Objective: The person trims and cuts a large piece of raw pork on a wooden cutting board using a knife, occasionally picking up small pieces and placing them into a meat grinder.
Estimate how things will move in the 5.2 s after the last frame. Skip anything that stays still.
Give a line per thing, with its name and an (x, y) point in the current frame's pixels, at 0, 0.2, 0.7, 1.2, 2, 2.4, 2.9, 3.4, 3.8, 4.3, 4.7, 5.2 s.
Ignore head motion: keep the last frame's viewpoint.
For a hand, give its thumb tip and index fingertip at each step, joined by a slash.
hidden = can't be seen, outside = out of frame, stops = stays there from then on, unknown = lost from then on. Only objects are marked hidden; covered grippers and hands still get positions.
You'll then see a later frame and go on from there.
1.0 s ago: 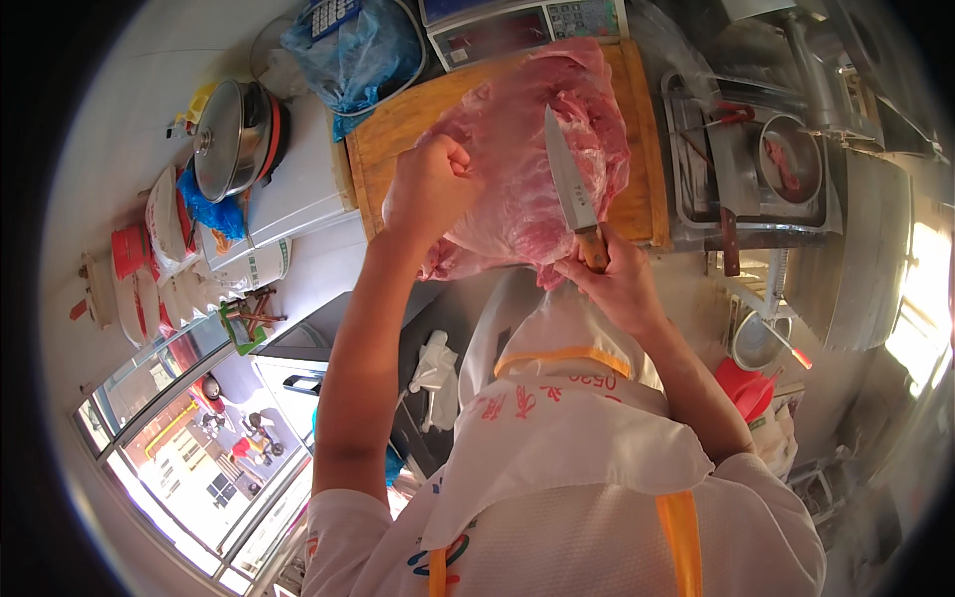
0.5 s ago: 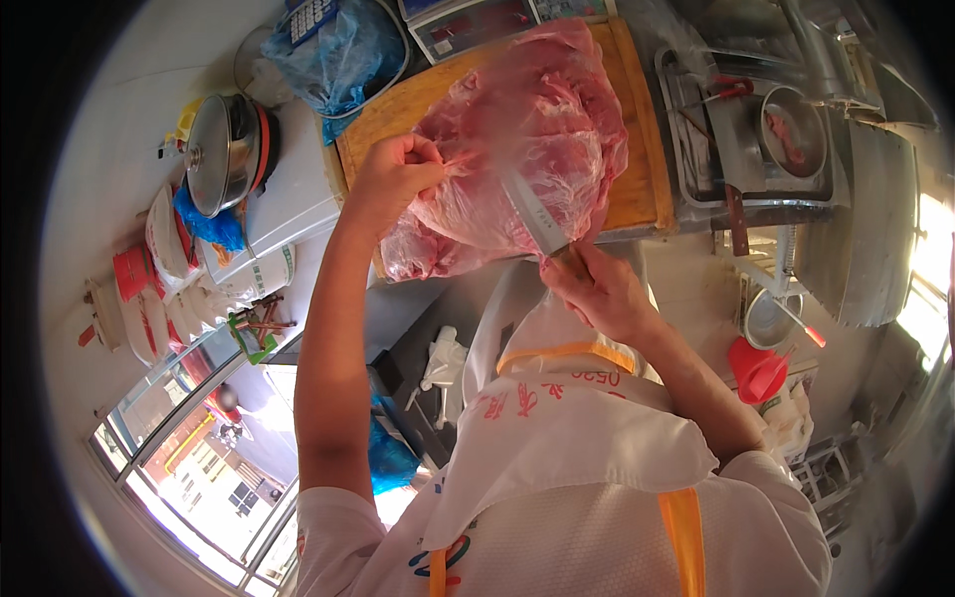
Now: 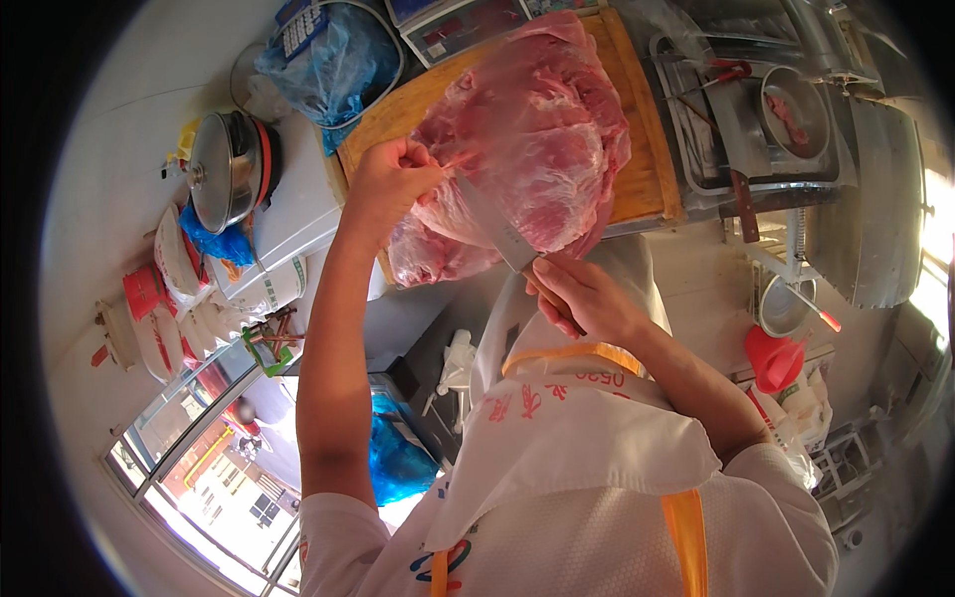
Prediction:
knife with wooden handle: (510, 243) (507, 237) (493, 211) (489, 203) (478, 222) (471, 209) (500, 197) (478, 167) (535, 82) (519, 177) (519, 199) (492, 247)
left hand: (437, 174)/(427, 167) (440, 173)/(429, 169) (430, 169)/(419, 170) (420, 172)/(404, 176) (423, 175)/(402, 181) (421, 168)/(403, 173) (432, 180)/(415, 183) (441, 179)/(421, 183) (423, 190)/(416, 190) (439, 189)/(431, 195) (428, 191)/(429, 201) (422, 193)/(421, 201)
right hand: (543, 257)/(538, 295) (538, 248)/(534, 288) (522, 221)/(540, 265) (498, 209)/(515, 226) (498, 247)/(491, 245) (484, 234)/(502, 235) (539, 228)/(541, 209) (517, 192)/(513, 173) (567, 125)/(581, 105) (550, 205)/(550, 220) (546, 238)/(542, 250) (526, 284)/(524, 277)

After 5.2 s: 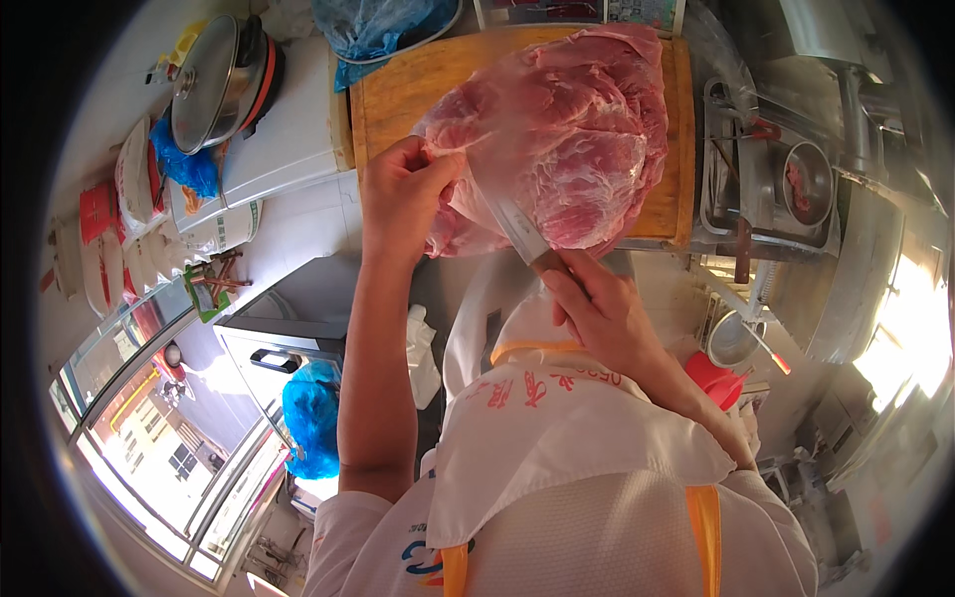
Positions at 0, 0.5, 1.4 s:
knife with wooden handle: (524, 236) (513, 246) (473, 182)
left hand: (458, 158)/(454, 166) (438, 159)/(429, 171) (430, 171)/(419, 186)
right hand: (555, 282)/(549, 274) (541, 288)/(541, 271) (502, 239)/(505, 236)

